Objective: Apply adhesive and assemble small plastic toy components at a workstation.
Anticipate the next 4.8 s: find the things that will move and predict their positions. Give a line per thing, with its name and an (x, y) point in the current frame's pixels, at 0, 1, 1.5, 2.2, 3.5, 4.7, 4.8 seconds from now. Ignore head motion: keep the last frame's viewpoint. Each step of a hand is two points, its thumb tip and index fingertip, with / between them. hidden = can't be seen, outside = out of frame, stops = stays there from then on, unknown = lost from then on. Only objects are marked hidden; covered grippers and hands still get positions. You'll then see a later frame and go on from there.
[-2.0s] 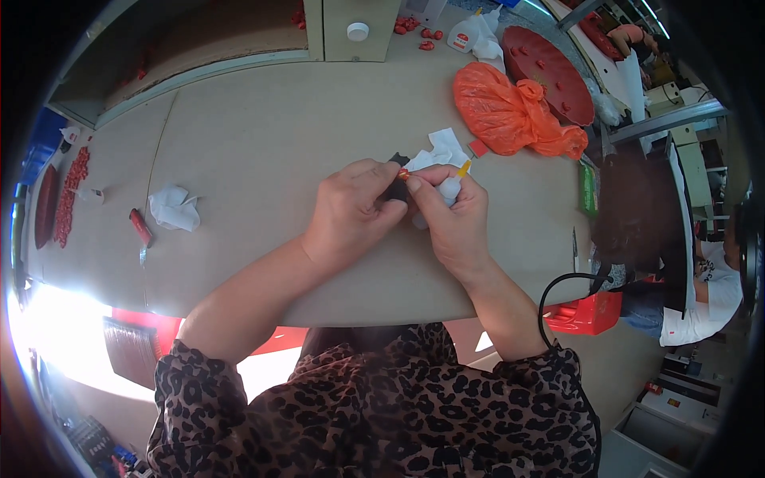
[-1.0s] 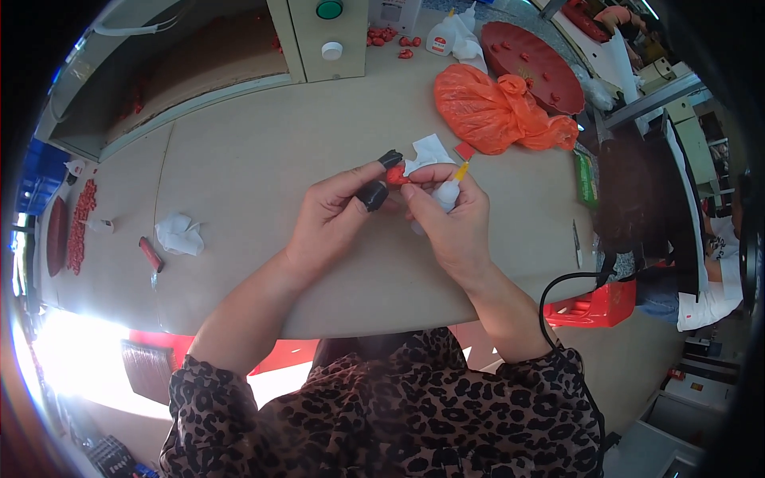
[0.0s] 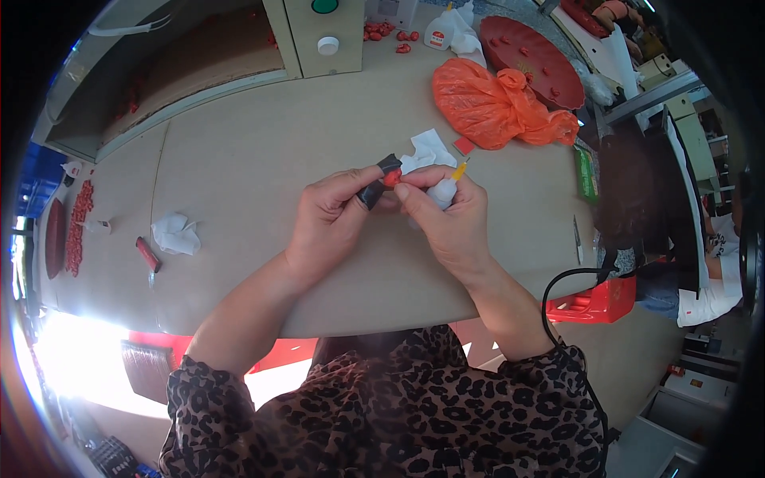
small glue bottle with yellow nozzle: (441, 194) (468, 165) (457, 169) (446, 183) (443, 186) (442, 192) (441, 192)
white tissue: (428, 151) (422, 166) (421, 174) (417, 212) (413, 215) (412, 222) (411, 223)
left hand: (375, 192)/(390, 171) (375, 184)/(386, 163) (372, 184)/(386, 163) (375, 187)/(387, 169) (374, 193)/(389, 181) (374, 196)/(385, 188) (373, 197)/(382, 190)
right hand: (407, 191)/(406, 186) (439, 157)/(444, 151) (429, 172)/(436, 163) (415, 179)/(412, 182) (412, 186)/(408, 187) (409, 192)/(406, 192) (408, 193)/(404, 194)

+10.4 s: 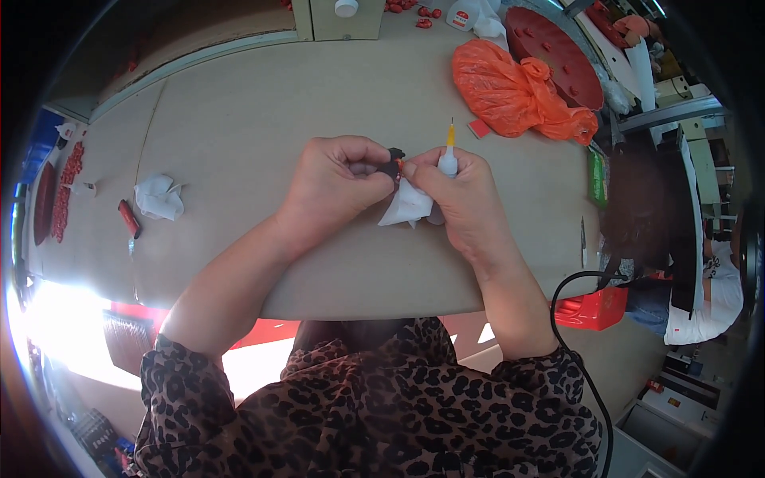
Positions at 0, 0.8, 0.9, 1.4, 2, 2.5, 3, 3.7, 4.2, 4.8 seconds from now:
small glue bottle with yellow nozzle: (447, 167) (468, 157) (492, 149) (461, 160) (470, 150) (460, 158) (459, 159) (464, 168) (468, 165) (465, 175)
white tissue: (408, 204) (421, 187) (442, 158) (420, 192) (437, 185) (428, 203) (430, 208) (424, 208) (425, 204) (418, 206)
small red plastic toy piece: (400, 166) (401, 150) (406, 153) (411, 169) (412, 148) (414, 153) (414, 157) (413, 155) (407, 153) (404, 160)
left hand: (389, 180)/(395, 170) (378, 153)/(401, 140) (389, 155)/(408, 139) (393, 170)/(407, 160) (384, 143)/(405, 135) (389, 149)/(409, 141) (393, 154)/(414, 141) (394, 151)/(410, 140) (398, 153)/(409, 136) (388, 166)/(403, 138)
right hand: (411, 168)/(412, 171) (437, 152)/(430, 142) (457, 139)/(451, 129) (424, 152)/(424, 146) (446, 139)/(442, 142) (435, 151)/(423, 158) (433, 156)/(422, 161) (424, 165)/(428, 157) (428, 162)/(431, 150) (421, 172)/(425, 162)

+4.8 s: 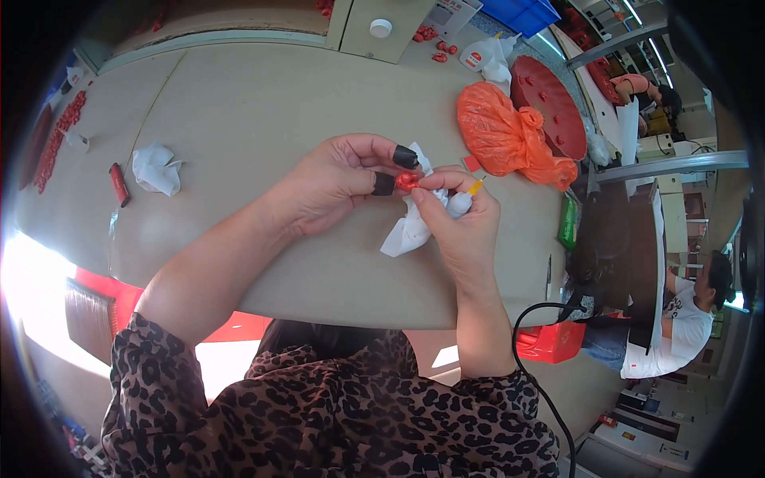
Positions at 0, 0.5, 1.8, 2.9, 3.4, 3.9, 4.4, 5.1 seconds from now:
small glue bottle with yellow nozzle: (459, 204) (441, 183) (458, 206) (441, 209) (460, 182) (460, 184) (437, 201) (436, 199)
white tissue: (410, 226) (391, 187) (400, 193) stops
small red plastic toy piece: (406, 182) (376, 138) hidden hidden hidden hidden hidden hidden
small red plastic toy piece: hidden hidden hidden hidden (324, 60) (415, 163) (403, 175) (393, 176)
left hand: (392, 185)/(410, 162) (363, 136)/(375, 120) (299, 56)/(308, 63) outside (304, 67)/(324, 55) (413, 180)/(420, 157) (390, 192)/(412, 168) (378, 192)/(397, 164)
right hand: (419, 196)/(425, 187) (426, 167)/(417, 166) (467, 168)/(462, 193) (446, 177)/(446, 198) (439, 162)/(432, 167) (439, 164)/(428, 163) (425, 171)/(414, 175) (414, 174)/(409, 177)

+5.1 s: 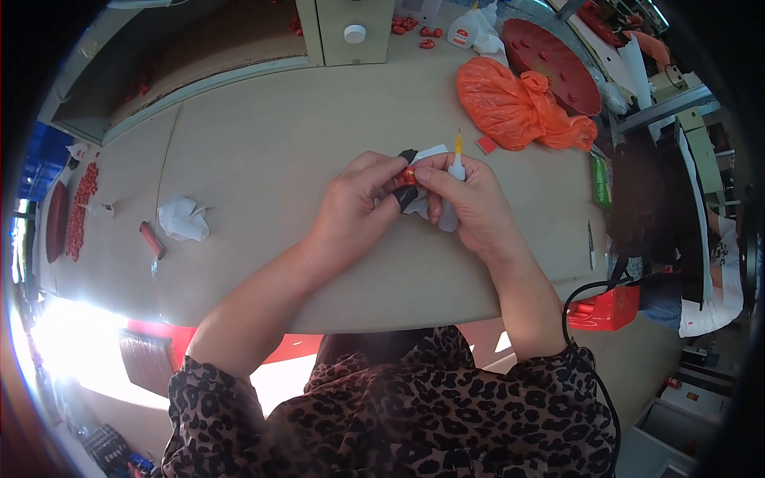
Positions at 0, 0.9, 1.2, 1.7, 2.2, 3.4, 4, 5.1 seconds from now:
small red plastic toy piece: (406, 177) (403, 176) (407, 182) (406, 181) (404, 179) (408, 190) (405, 191) (385, 146)
left hand: (396, 195)/(408, 164) (398, 197)/(408, 160) (400, 204)/(410, 167) (393, 199)/(411, 166) (385, 198)/(410, 165) (402, 205)/(410, 185) (401, 202)/(400, 186) (370, 150)/(384, 139)
right hand: (424, 171)/(421, 175) (476, 147)/(454, 148) (450, 166)/(430, 159) (444, 166)/(426, 154) (442, 167)/(426, 153) (420, 190)/(418, 188) (419, 190)/(416, 185) (430, 200)/(429, 197)

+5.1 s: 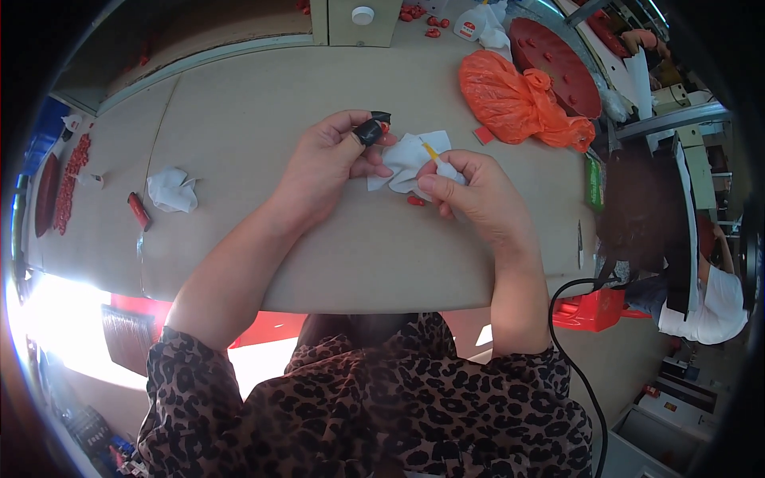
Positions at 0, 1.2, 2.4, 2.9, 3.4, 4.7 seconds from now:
small glue bottle with yellow nozzle: (451, 176) (483, 153) (484, 162) stops
small red plastic toy piece: (384, 128) (405, 163) stops
left hand: (369, 130)/(383, 122) (398, 174)/(409, 153) (392, 177)/(407, 155) stops
right hand: (426, 184)/(424, 182) (498, 148)/(491, 140) (495, 158)/(485, 152) stops

